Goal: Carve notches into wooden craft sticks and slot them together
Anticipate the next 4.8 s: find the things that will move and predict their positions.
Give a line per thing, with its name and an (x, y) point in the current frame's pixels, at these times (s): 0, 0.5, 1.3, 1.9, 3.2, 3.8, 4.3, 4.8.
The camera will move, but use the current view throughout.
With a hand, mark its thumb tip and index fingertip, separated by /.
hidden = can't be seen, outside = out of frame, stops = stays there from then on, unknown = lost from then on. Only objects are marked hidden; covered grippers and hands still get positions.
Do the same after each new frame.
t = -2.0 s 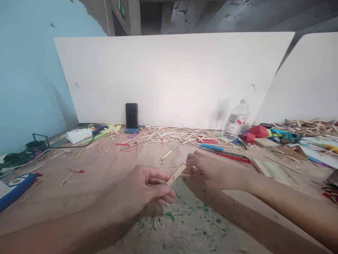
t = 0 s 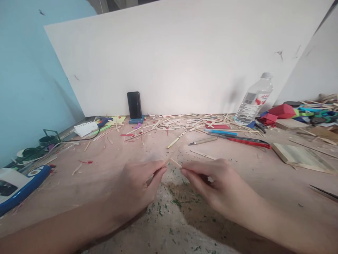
notched wooden craft stick: (167, 161) (168, 158) (173, 168) (175, 176) (175, 224) (170, 226) (169, 220) (170, 216)
notched wooden craft stick: (180, 167) (184, 170) (189, 198) stops
carving knife with olive handle: (204, 141) (204, 141) (204, 141) (204, 141) (204, 141) (201, 138) (200, 168) (205, 171)
left hand: (164, 170)/(168, 172) (168, 164)/(168, 171) (168, 172)/(170, 182) (169, 173)/(163, 194) (163, 218)/(164, 227) (163, 223)/(153, 231) (162, 227)/(150, 229) (166, 224)/(157, 227)
right hand: (182, 172)/(199, 190) (183, 176)/(195, 187) (182, 181)/(186, 185) (184, 178)/(190, 190) (196, 161)/(194, 162) (204, 142)/(204, 140) (194, 173)/(202, 177) (187, 189)/(189, 185)

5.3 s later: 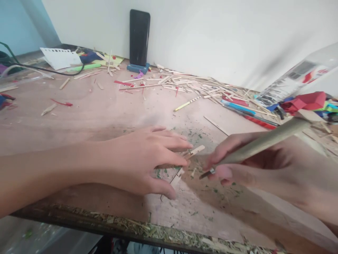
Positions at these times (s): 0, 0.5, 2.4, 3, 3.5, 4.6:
carving knife with olive handle: (252, 148) hidden hidden (224, 163) (224, 157) (221, 157)
left hand: (175, 196)/(189, 168) (179, 198)/(190, 163) (181, 198)/(191, 163) stops

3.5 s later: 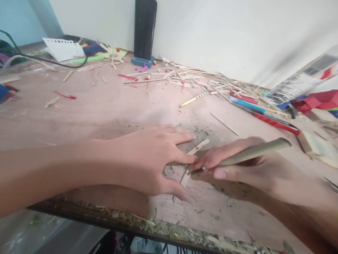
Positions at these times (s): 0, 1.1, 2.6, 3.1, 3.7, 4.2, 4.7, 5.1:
notched wooden craft stick: (187, 174) (187, 174) (186, 168) (185, 173) (184, 181) (184, 182) stops
carving knife with olive handle: (240, 156) (239, 156) (270, 144) (251, 154) (231, 155) (223, 156) (221, 154) (223, 155)
left hand: (187, 197)/(198, 159) (188, 197)/(198, 159) (176, 166)/(168, 170) (176, 164)/(168, 173) (176, 168)/(174, 180) (176, 165)/(177, 179) stops
right hand: (211, 177)/(204, 170) (208, 178)/(202, 170) (226, 159)/(226, 162) (216, 178)/(215, 167) (201, 175)/(196, 167) (199, 173)/(193, 178) (199, 172)/(193, 178) (201, 175)/(199, 181)

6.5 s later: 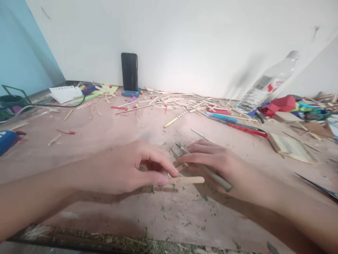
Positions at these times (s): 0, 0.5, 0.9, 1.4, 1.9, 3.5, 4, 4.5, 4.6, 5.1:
notched wooden craft stick: (177, 181) (166, 144) (170, 145) (170, 147) (163, 140) (172, 190) (172, 190) (172, 198) (172, 199) (173, 202)
notched wooden craft stick: (181, 167) (195, 157) (188, 162) (184, 160) (195, 156) (190, 162) stops
carving knife with olive handle: (203, 168) (232, 153) (225, 163) (223, 175) (231, 170) (216, 155) (213, 156) (215, 161) (213, 163) (210, 173)
left hand: (168, 180)/(177, 183) (165, 152)/(163, 152) (166, 155)/(166, 156) (166, 157)/(167, 159) (163, 146)/(161, 146) unknown
right hand: (195, 171)/(179, 170) (199, 155)/(197, 150) (193, 164)/(190, 155) (196, 170)/(188, 163) (202, 162)/(194, 158) (188, 160)/(188, 160) (190, 176)/(200, 177) (192, 175)/(190, 168) (190, 178)/(187, 170) (188, 195)/(182, 186)

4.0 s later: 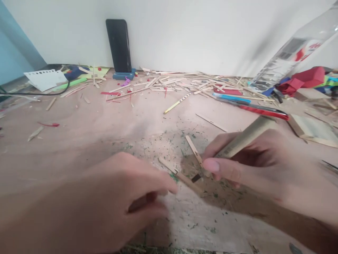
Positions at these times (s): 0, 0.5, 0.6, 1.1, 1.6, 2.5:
notched wooden craft stick: (180, 176) (177, 196) (176, 200) (178, 203) stops
carving knife with olive handle: (232, 148) (234, 155) (232, 158) (227, 172) (238, 200) (225, 171)
right hand: (200, 175)/(213, 175) (201, 172)/(199, 164) (199, 176)/(195, 167) (196, 197)/(188, 186) (199, 228)/(187, 218) (195, 193)/(196, 188)

